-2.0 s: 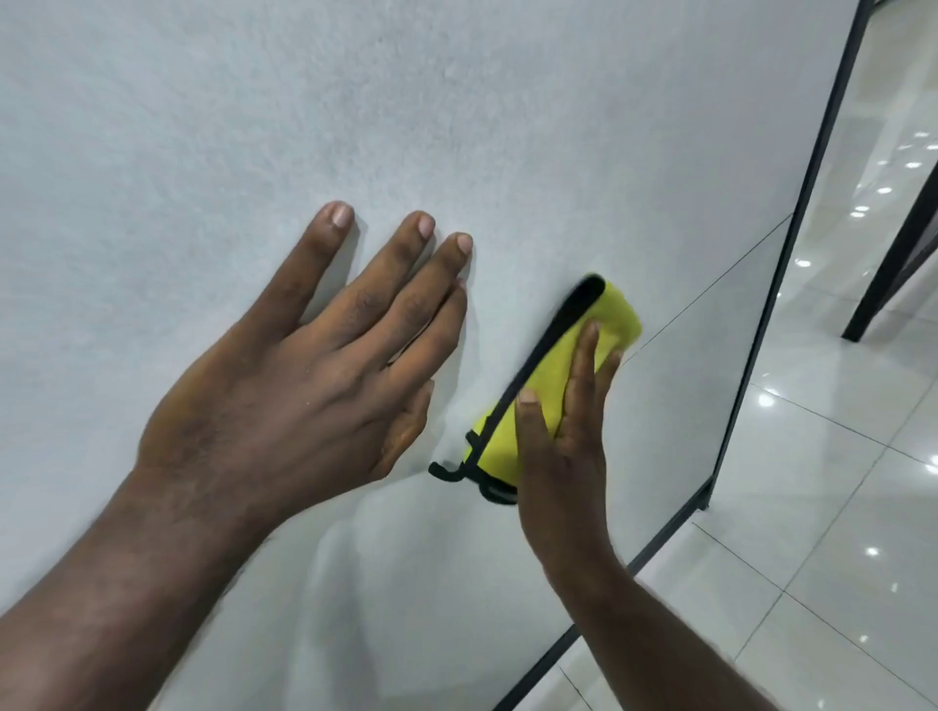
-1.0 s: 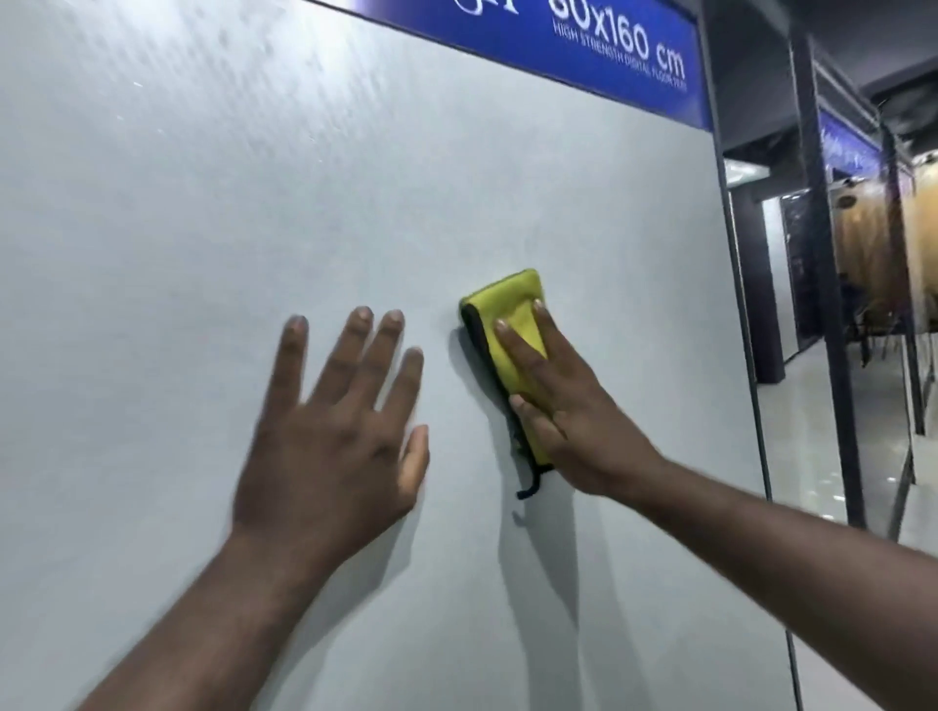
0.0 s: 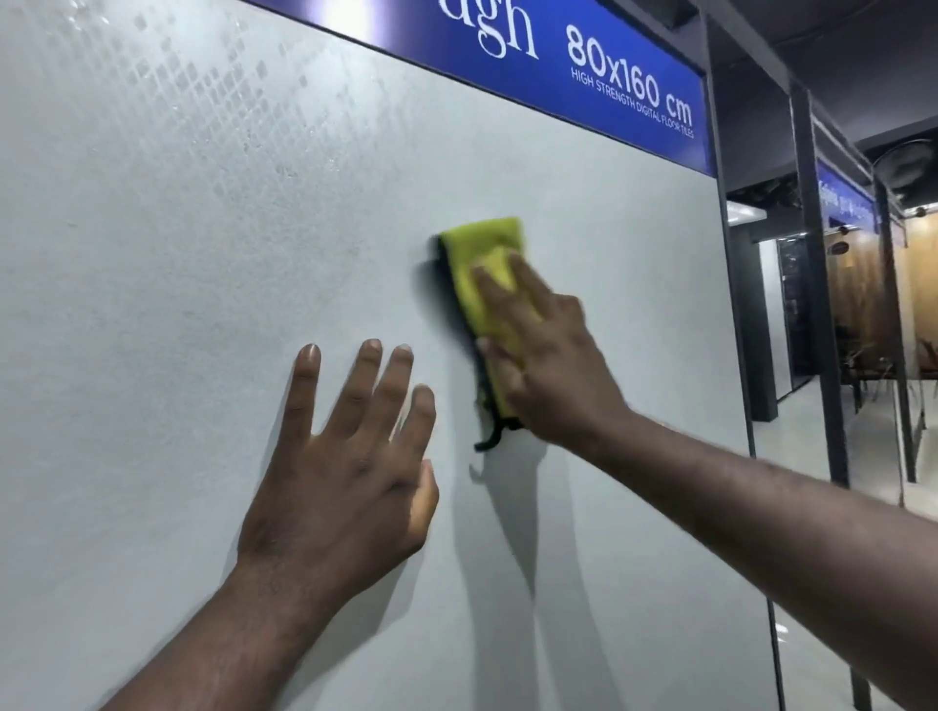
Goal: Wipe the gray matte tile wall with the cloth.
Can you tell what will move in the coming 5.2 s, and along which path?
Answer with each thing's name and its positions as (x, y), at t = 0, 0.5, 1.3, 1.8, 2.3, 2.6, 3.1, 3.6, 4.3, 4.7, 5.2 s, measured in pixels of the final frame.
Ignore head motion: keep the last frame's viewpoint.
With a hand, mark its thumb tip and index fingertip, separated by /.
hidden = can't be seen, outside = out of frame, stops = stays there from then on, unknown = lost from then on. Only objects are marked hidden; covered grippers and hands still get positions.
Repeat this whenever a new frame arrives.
yellow cloth with black trim: (491, 320) (542, 413) outside outside outside outside (456, 451) (440, 370) (414, 340) (406, 358) (536, 476)
left hand: (407, 458)/(396, 382) (489, 469)/(472, 396) (538, 678)/(568, 613) (546, 669)/(567, 606) (548, 669)/(567, 610) (529, 669)/(550, 603) (245, 472)/(210, 336) (182, 499)/(160, 354) (181, 495)/(150, 350) (228, 551)/(215, 388) (318, 634)/(311, 512)
right hand: (494, 336)/(488, 264) (556, 433)/(565, 380) outside outside/(662, 684) outside (608, 710)/(647, 674) (459, 473)/(447, 400) (428, 351)/(439, 284) (418, 340)/(434, 278) (419, 361)/(424, 294) (521, 469)/(556, 424)

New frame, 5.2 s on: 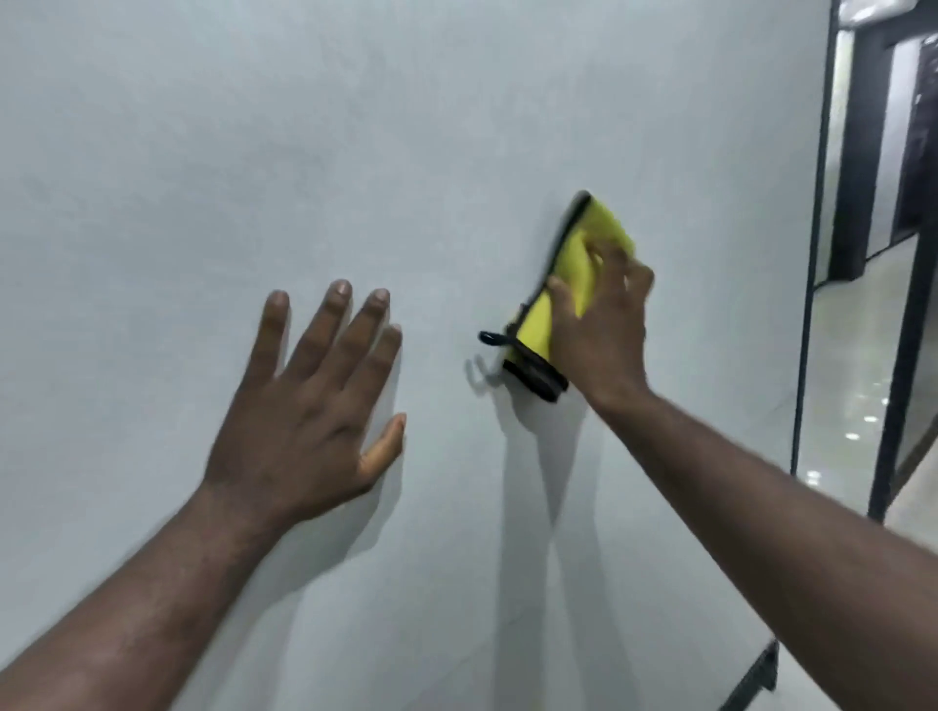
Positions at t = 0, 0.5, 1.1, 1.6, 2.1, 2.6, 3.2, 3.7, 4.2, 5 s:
yellow cloth with black trim: (569, 293) (585, 564) (576, 589) (548, 556) (291, 398) (271, 215) (138, 286) (379, 463) (409, 629) (403, 700)
left hand: (388, 402)/(371, 313) (441, 538)/(463, 470) (447, 541)/(474, 477) (399, 544)/(420, 475) (55, 476)/(21, 353) outside outside (71, 450)/outside (271, 637)/(297, 557) (270, 635)/(294, 564)
right hand: (554, 286)/(590, 244) (571, 554)/(598, 516) (565, 577)/(600, 544) (544, 547)/(578, 506) (319, 422)/(267, 339) (275, 226)/(231, 101) (205, 336)/(97, 268) (355, 476)/(384, 403) (393, 652)/(427, 601) (395, 691)/(442, 653)

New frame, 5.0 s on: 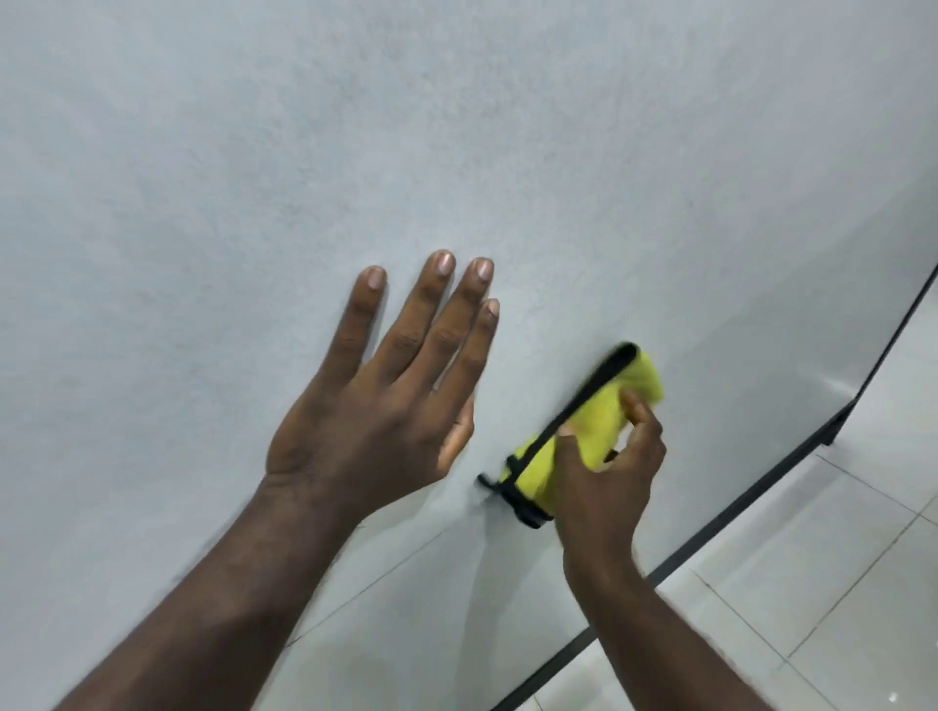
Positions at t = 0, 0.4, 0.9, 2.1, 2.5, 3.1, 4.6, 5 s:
yellow cloth with black trim: (577, 432) (431, 369) outside (288, 356) (426, 507) (496, 512) (435, 566) (327, 632)
left hand: (448, 368)/(470, 285) (179, 358)/(103, 204) outside outside (195, 512)/(178, 409) (254, 495)/(254, 418) (188, 528)/(216, 454) outside
right hand: (566, 426)/(617, 390) (419, 387)/(446, 289) outside (233, 347)/(313, 263) (422, 485)/(480, 443) (493, 469)/(554, 435) (433, 548)/(487, 518) (328, 605)/(390, 570)

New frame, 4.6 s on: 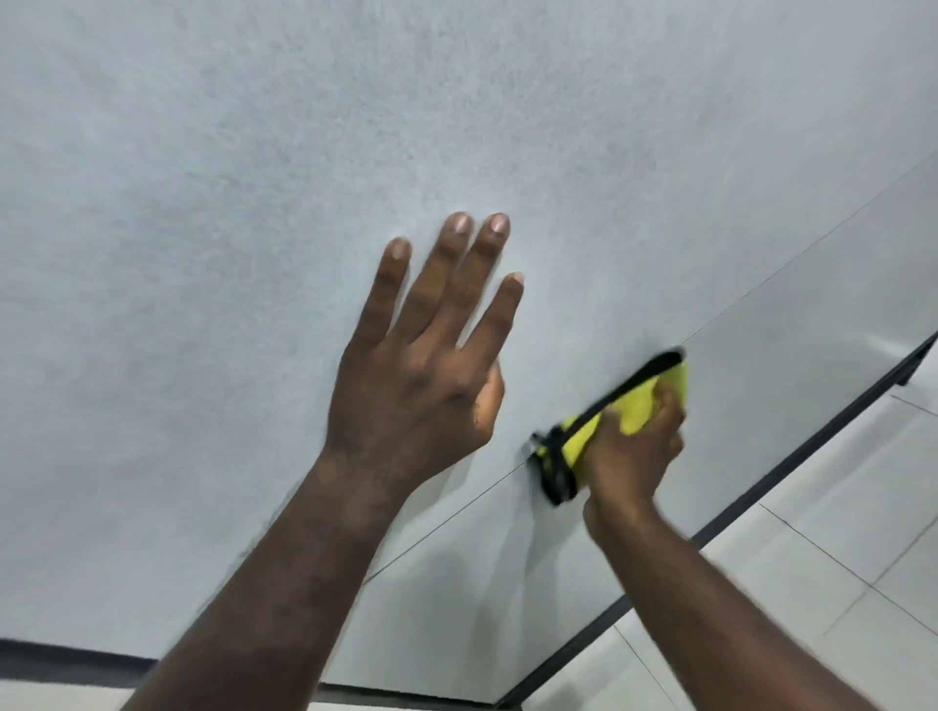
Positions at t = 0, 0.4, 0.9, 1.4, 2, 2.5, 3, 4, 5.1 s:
yellow cloth with black trim: (611, 422) (531, 470) (290, 265) outside (199, 36) outside (304, 70) (523, 499) (191, 451)
left hand: (462, 336)/(497, 261) (299, 389)/(323, 302) outside outside outside outside outside (252, 449)/(229, 369) outside
right hand: (612, 404)/(658, 377) (536, 441)/(587, 413) (286, 274)/(267, 128) outside (123, 25)/outside outside (254, 89)/outside (531, 470)/(577, 453) (202, 481)/(148, 405)

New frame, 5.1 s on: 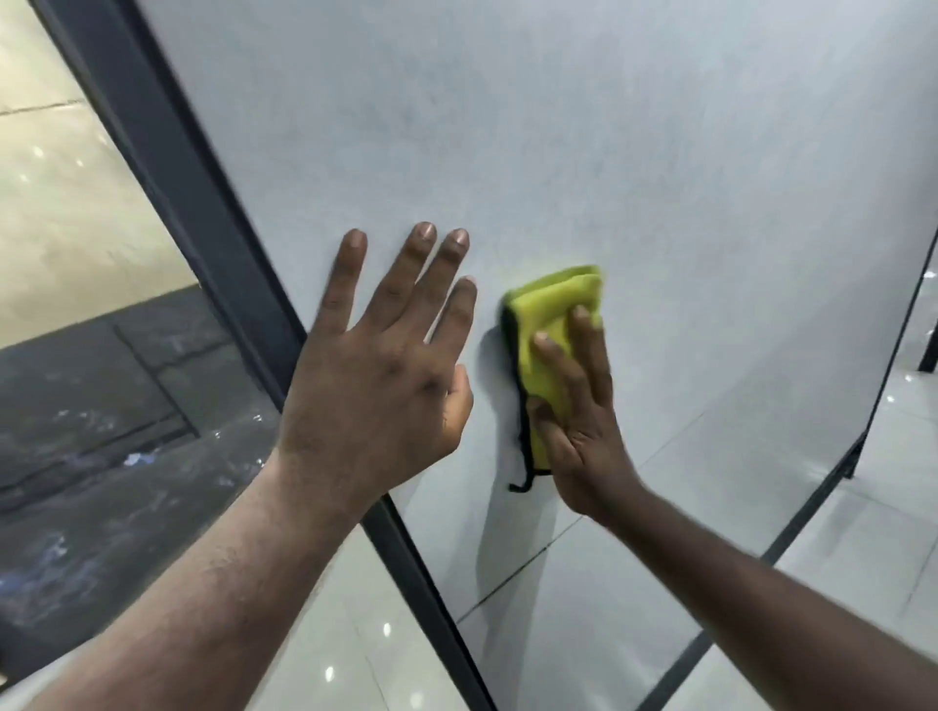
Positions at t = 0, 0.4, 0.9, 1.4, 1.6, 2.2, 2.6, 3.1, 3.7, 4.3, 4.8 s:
yellow cloth with black trim: (554, 364) (477, 286) (490, 304) (419, 286) (395, 402) (490, 537) (523, 522) (601, 491) (527, 493) (636, 149) (673, 186)
left hand: (440, 354)/(447, 270) (318, 308)/(311, 204) (269, 260)/(201, 138) (250, 284)/(160, 176) (256, 309)/(179, 203) (417, 454)/(422, 384) (446, 452)/(448, 373) (435, 397)/(442, 309) (404, 439)/(400, 354) (387, 238)/(327, 93) (505, 199)/(459, 59)
right hand: (542, 392)/(544, 329) (486, 320)/(483, 226) (483, 276)/(514, 210) (383, 277)/(422, 200) (380, 419)/(403, 346) (471, 542)/(514, 501) (499, 532)/(534, 487) (594, 475)/(628, 448) (508, 491)/(542, 442) (617, 118)/(657, 65) (619, 229)/(629, 157)

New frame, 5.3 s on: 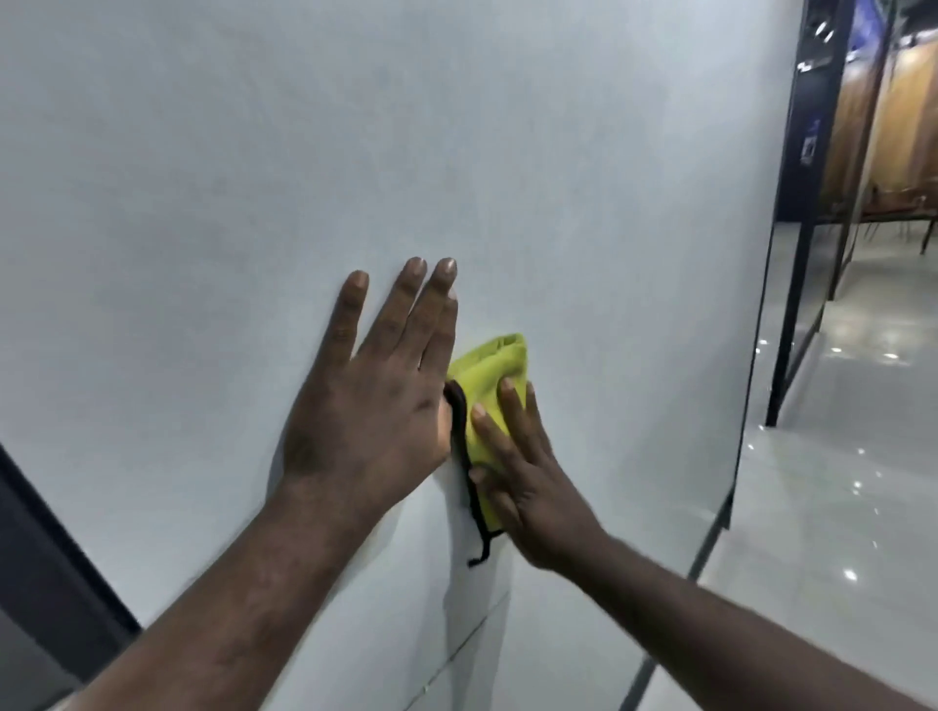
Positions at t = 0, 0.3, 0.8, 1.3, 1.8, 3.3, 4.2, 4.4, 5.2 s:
yellow cloth with black trim: (491, 425) (552, 439) (582, 470) (642, 290) (668, 183) (703, 296) (733, 316) (738, 254) (778, 137)
left hand: (434, 369)/(446, 276) (453, 383)/(462, 302) (555, 369)/(565, 310) (578, 281)/(591, 210) (594, 223)/(593, 131) (685, 257)/(693, 194) (709, 262)/(718, 217) (721, 236)/(729, 190) (745, 175)/(749, 127)
right hand: (481, 466)/(479, 403) (519, 466)/(541, 414) (569, 503)/(581, 452) (645, 283)/(652, 251) (653, 181)/(667, 137) (687, 311)/(700, 279) (728, 312)/(737, 296) (730, 263)/(734, 238) (770, 132)/(779, 109)

